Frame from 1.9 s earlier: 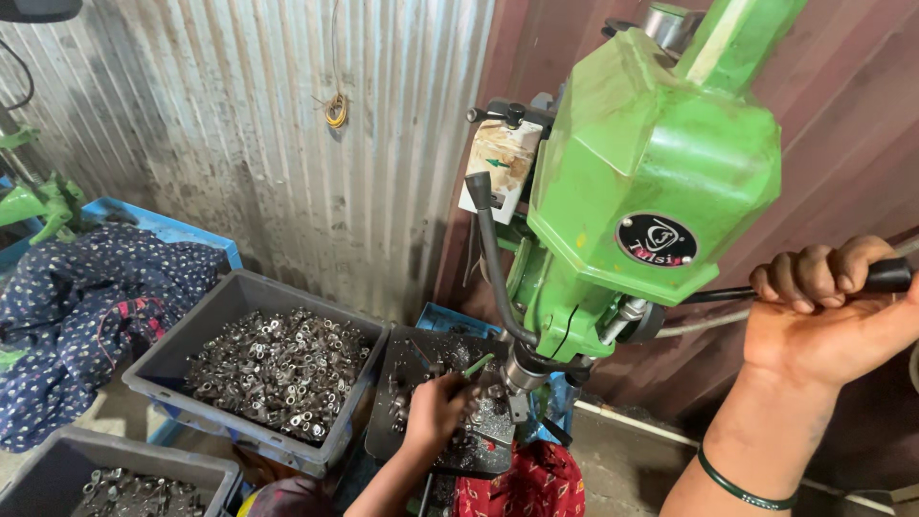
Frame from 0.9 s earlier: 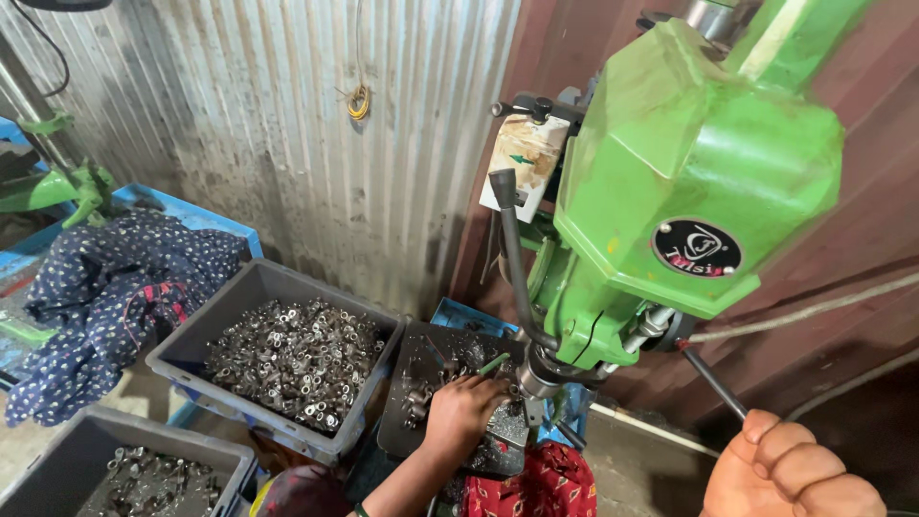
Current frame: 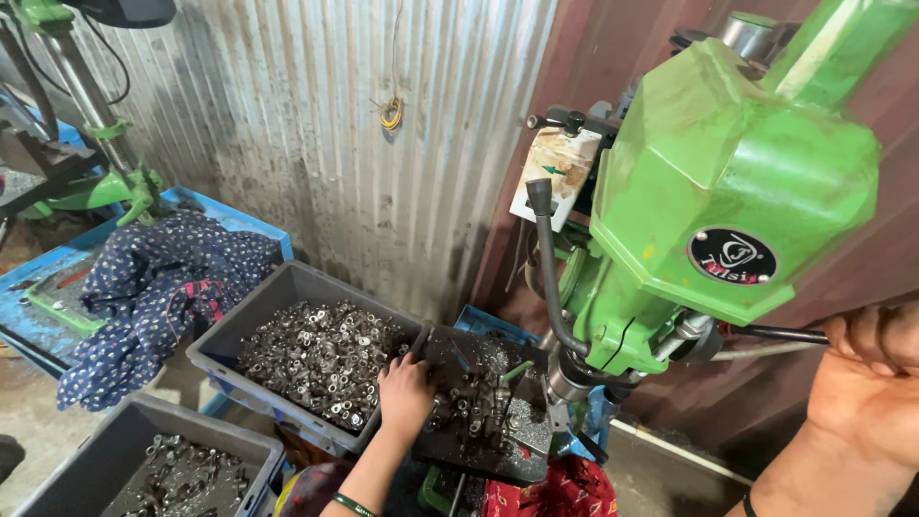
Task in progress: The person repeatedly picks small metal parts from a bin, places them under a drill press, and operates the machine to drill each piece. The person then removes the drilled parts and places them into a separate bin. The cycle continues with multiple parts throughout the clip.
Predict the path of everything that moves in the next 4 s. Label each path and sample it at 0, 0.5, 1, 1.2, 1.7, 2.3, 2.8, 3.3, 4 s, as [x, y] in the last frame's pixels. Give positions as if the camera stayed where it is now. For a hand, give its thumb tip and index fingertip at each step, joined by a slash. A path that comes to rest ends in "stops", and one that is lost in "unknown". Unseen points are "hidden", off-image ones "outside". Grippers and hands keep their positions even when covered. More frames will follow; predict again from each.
black drill press feed lever: [821, 337] [832, 342] [828, 346] [812, 381] [770, 418] [841, 333] [808, 389] [774, 420] [826, 347]
left hand: [433, 378]/[427, 370] [518, 401]/[513, 382] [532, 414]/[526, 400] [533, 409]/[523, 393] [532, 411]/[526, 397] [521, 393]/[512, 393] [521, 404]/[524, 393] [523, 403]/[523, 387] [463, 370]/[459, 351]
right hand: outside/[911, 384] outside outside outside/[900, 454] [835, 489]/outside outside outside/[905, 462] [813, 467]/[827, 495] outside/[910, 402]

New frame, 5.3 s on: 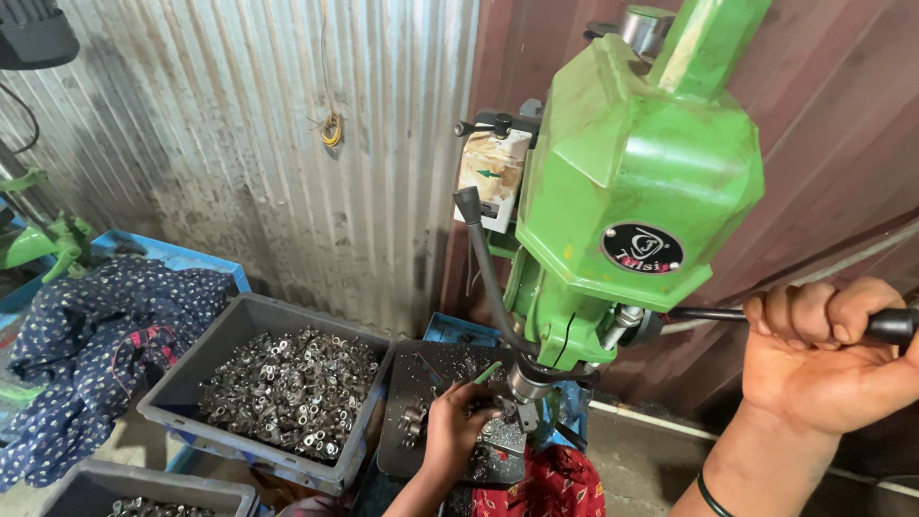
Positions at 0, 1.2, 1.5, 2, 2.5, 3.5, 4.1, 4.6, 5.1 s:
black drill press feed lever: [775, 317] [783, 268] [775, 316] [736, 383] [785, 284] [777, 304] [774, 328] [772, 347] [740, 381]
small metal ring-ended part: [501, 408] [511, 395] stops
left hand: [498, 416]/[491, 394] [509, 407]/[499, 390] [507, 402]/[501, 389] [505, 402]/[501, 393] [502, 390]/[493, 393] [510, 414]/[501, 406] [503, 401]/[502, 384] stops
right hand: outside/[849, 346] [884, 250]/[849, 275] [902, 340]/[847, 359] [814, 447]/[802, 462] [899, 269]/[873, 304] [890, 330]/[858, 363] unknown

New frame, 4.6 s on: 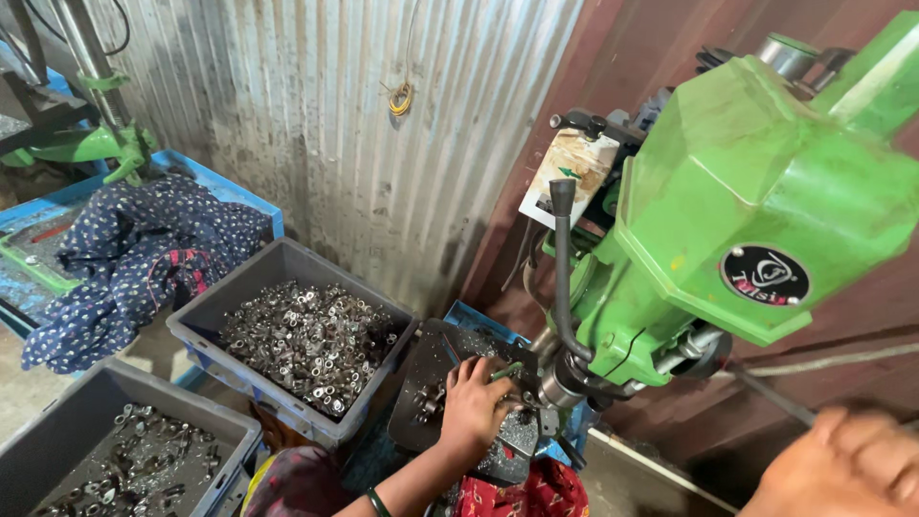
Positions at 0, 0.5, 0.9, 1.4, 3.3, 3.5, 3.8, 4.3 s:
black drill press feed lever: [804, 415] [762, 441] [829, 350] [833, 339] [755, 446] [761, 451] [831, 404] [838, 358]
left hand: [513, 406]/[514, 392] [513, 401]/[513, 384] [493, 395]/[494, 383] [464, 382]/[456, 370] [519, 414]/[515, 393] [514, 409]/[516, 397] [519, 394]/[506, 398] [507, 414]/[506, 398]
right hand: [878, 466]/[867, 470] [841, 510]/outside outside/[903, 397] outside [784, 510]/outside [796, 504]/outside outside/[906, 469] outside

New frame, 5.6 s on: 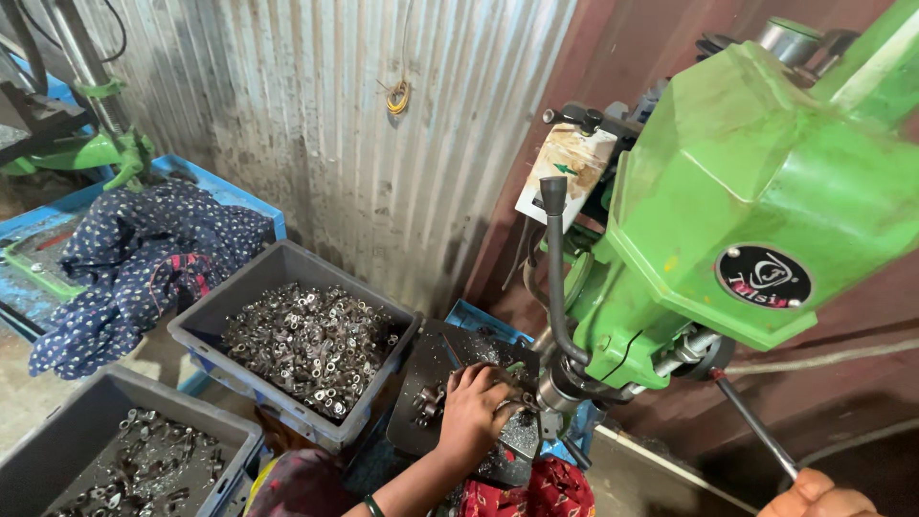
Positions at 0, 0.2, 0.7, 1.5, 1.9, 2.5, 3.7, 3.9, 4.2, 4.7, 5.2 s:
black drill press feed lever: [798, 433] [793, 441] [841, 350] [845, 358] [829, 388] [773, 444] [828, 386] [772, 437] [769, 438] [835, 364] [829, 366]
small metal ring-ended part: hidden hidden hidden [524, 398] [527, 398] [526, 399] [525, 394] [526, 397] [526, 399] [507, 377] hidden
left hand: [519, 408]/[516, 395] [520, 411]/[519, 398] [424, 369]/[421, 342] [518, 404]/[514, 388] [523, 406]/[516, 393] [525, 410]/[515, 393] [520, 404]/[520, 393] [516, 403]/[518, 392] [516, 403]/[516, 390] [482, 381]/[485, 371] [421, 393]/[422, 378]

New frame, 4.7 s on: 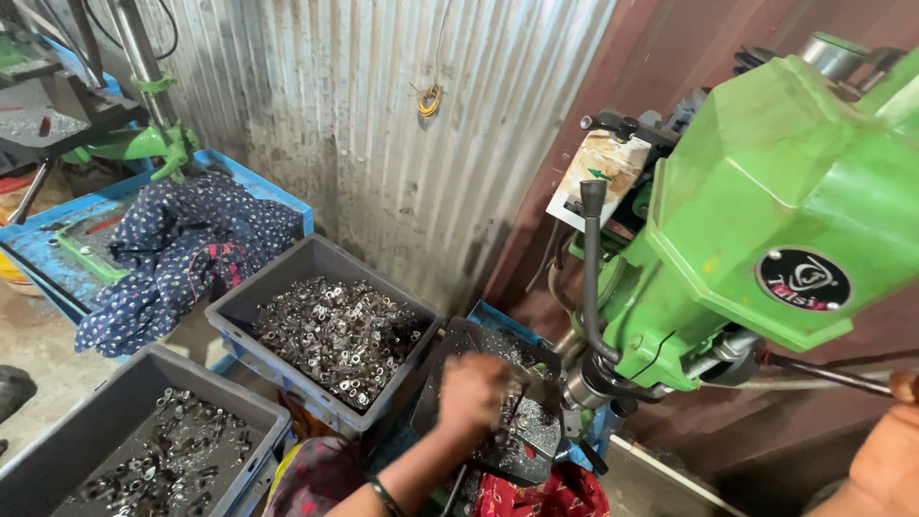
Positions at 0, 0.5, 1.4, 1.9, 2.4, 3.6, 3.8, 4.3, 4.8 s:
black drill press feed lever: [864, 383] [859, 385] [847, 407] [777, 455] [864, 379] [783, 445] [790, 446] [862, 379] [870, 382]
small metal ring-ended part: hidden hidden [540, 401] [540, 403] [541, 394] [544, 397] [546, 398] [397, 321] hidden
left hand: [501, 382]/[504, 372] [439, 391]/[440, 376] [540, 416]/[532, 399] [539, 416]/[533, 399] [535, 389]/[528, 390] [537, 400]/[532, 389] [538, 402]/[534, 393] [448, 356]/[439, 335] [495, 383]/[473, 369]
right hand: outside/[918, 420] outside outside outside outside [824, 495]/[816, 516] [847, 496]/[835, 513] outside outside

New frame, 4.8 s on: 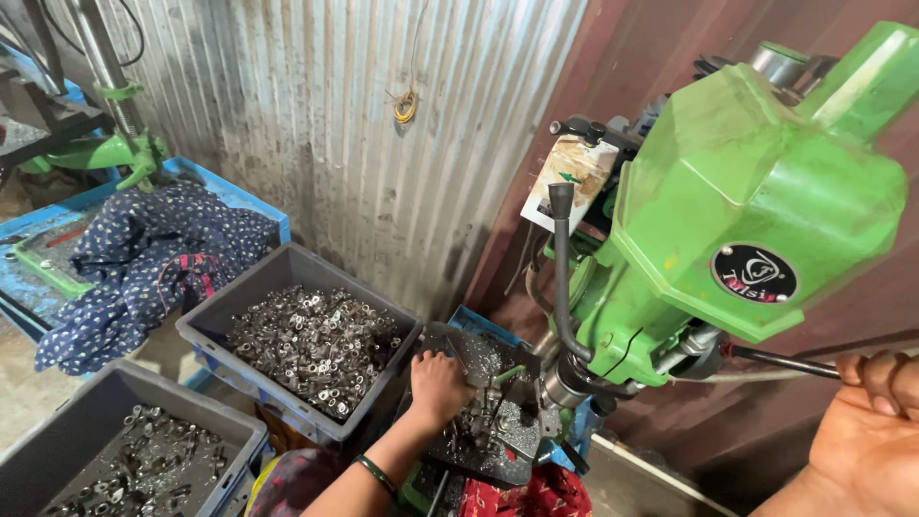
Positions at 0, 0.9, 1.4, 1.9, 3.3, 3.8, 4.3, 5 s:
black drill press feed lever: [830, 372] [819, 374] [821, 381] hidden [822, 383] [753, 441] [800, 422] [837, 376]
small metal ring-ended part: [471, 381] [520, 405] [524, 405] [520, 405] [520, 409] [521, 402] [525, 405] hidden
left hand: [477, 388]/[454, 375] [511, 413]/[518, 392] [521, 414]/[519, 396] [514, 412]/[510, 396] [515, 420]/[512, 410] [509, 405]/[507, 391] [513, 409]/[511, 397] [487, 391]/[499, 390]
right hand: outside/[906, 428] outside/[908, 432] outside/[910, 456] unknown

